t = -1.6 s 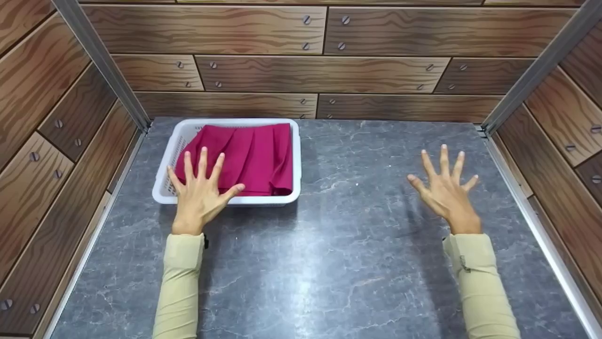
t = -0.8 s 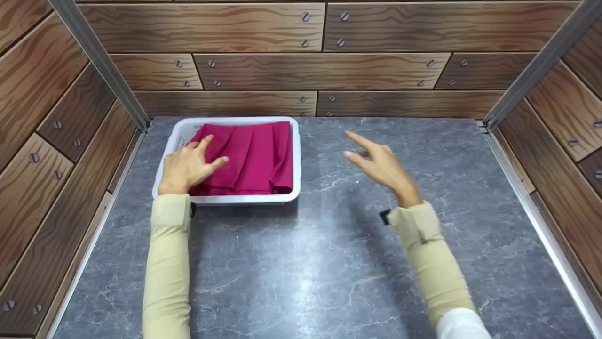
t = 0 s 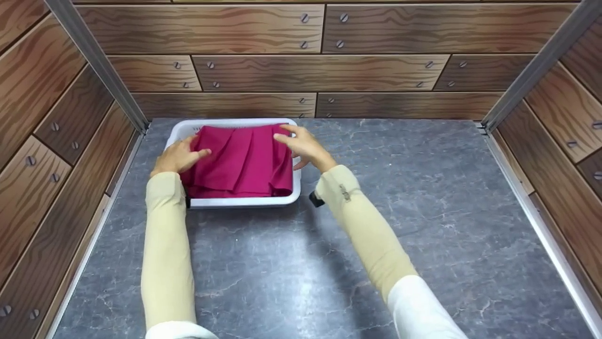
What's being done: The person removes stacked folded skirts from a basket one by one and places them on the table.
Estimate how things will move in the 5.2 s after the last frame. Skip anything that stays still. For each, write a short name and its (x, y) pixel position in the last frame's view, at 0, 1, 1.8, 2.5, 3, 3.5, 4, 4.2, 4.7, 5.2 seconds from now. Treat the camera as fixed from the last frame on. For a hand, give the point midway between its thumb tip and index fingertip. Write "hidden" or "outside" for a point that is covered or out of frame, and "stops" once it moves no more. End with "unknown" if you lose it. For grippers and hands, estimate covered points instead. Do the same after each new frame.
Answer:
left hand: (216, 149) (221, 153) (223, 158) (224, 158) (223, 156) (231, 158) (235, 162) (235, 167) (230, 162) (227, 153)
right hand: (287, 136) (267, 152) (267, 162) (270, 164) (270, 160) (268, 166) (269, 169) (271, 169) (273, 167) (274, 161)

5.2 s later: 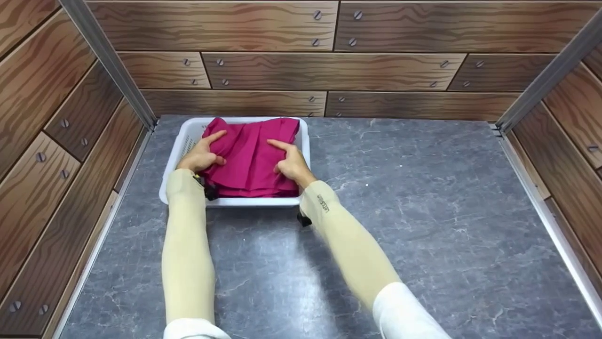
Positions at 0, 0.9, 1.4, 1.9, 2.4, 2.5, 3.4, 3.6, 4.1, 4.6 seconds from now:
magenta pleated skirt: (251, 156) (259, 142) (290, 136) (332, 126) (365, 129) (368, 135) (370, 168) stops
left hand: (236, 152) (242, 133) (271, 127) (312, 114) (343, 120) (348, 124) (345, 172) (346, 169) (344, 134) (291, 136)
right hand: (283, 161) (293, 142) (325, 135) (366, 127) (397, 131) (400, 134) (413, 169) (415, 166) (396, 139) (350, 137)

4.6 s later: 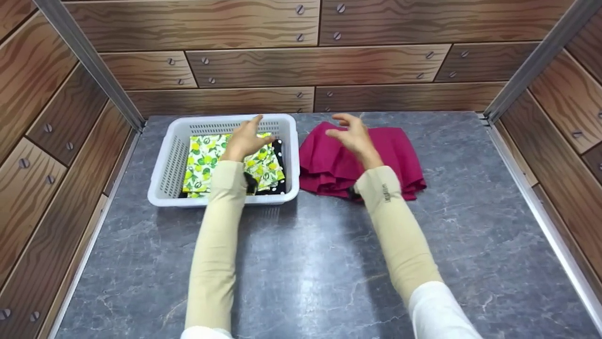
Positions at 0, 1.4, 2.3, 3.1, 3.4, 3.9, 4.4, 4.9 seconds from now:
lemon print skirt: (213, 166) (233, 164) (231, 163) (231, 163) (231, 165) (232, 164) (236, 150) (256, 141)
left hand: (279, 133) (221, 154) (221, 164) (221, 167) (226, 170) (221, 165) (223, 149) (241, 140)
right hand: (338, 132) (269, 156) (263, 168) (261, 171) (260, 169) (266, 166) (273, 151) (294, 142)

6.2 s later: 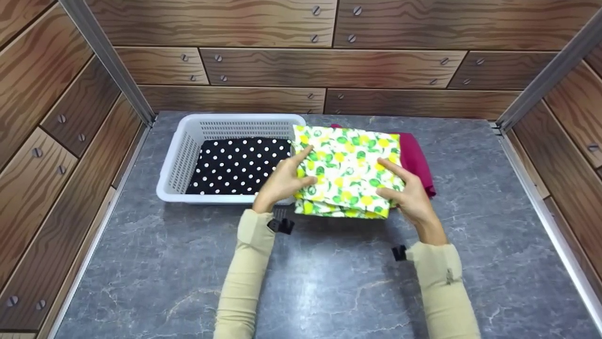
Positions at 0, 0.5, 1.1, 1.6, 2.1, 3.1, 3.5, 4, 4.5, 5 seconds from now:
lemon print skirt: (346, 171) (369, 210) (371, 228) (366, 207) stops
left hand: (322, 167) (343, 206) (347, 224) (344, 206) (339, 210) (268, 149) (245, 141) (228, 151) (228, 158) (227, 168)
right hand: (384, 178) (401, 215) (401, 232) (398, 212) unknown

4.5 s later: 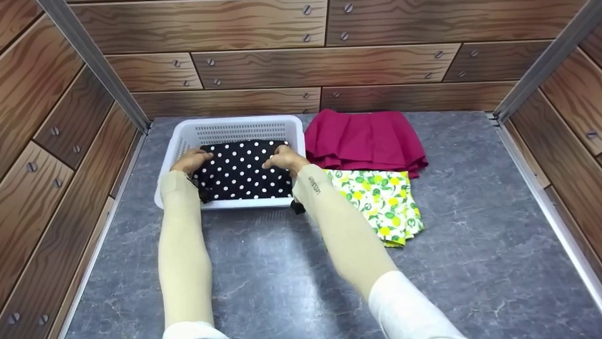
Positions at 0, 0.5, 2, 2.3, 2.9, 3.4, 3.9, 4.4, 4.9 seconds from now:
black polka dot skirt: (244, 170) (241, 171) (241, 172) (241, 170) (241, 170) (239, 152) (259, 145) (289, 150) (317, 152)
left hand: (226, 162) (225, 172) (226, 170) (231, 173) (229, 172) (224, 152) (237, 143) (266, 144) (291, 146)
right hand: (279, 166) (276, 175) (276, 171) (274, 173) (274, 170) (279, 152) (303, 144) (332, 147) (358, 152)

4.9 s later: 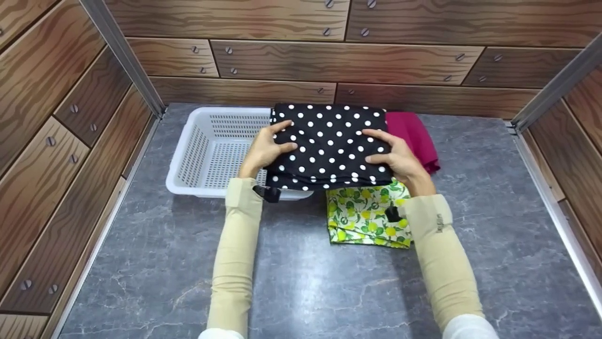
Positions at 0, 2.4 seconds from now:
black polka dot skirt: (330, 146) (478, 210)
left hand: (302, 139) (446, 208)

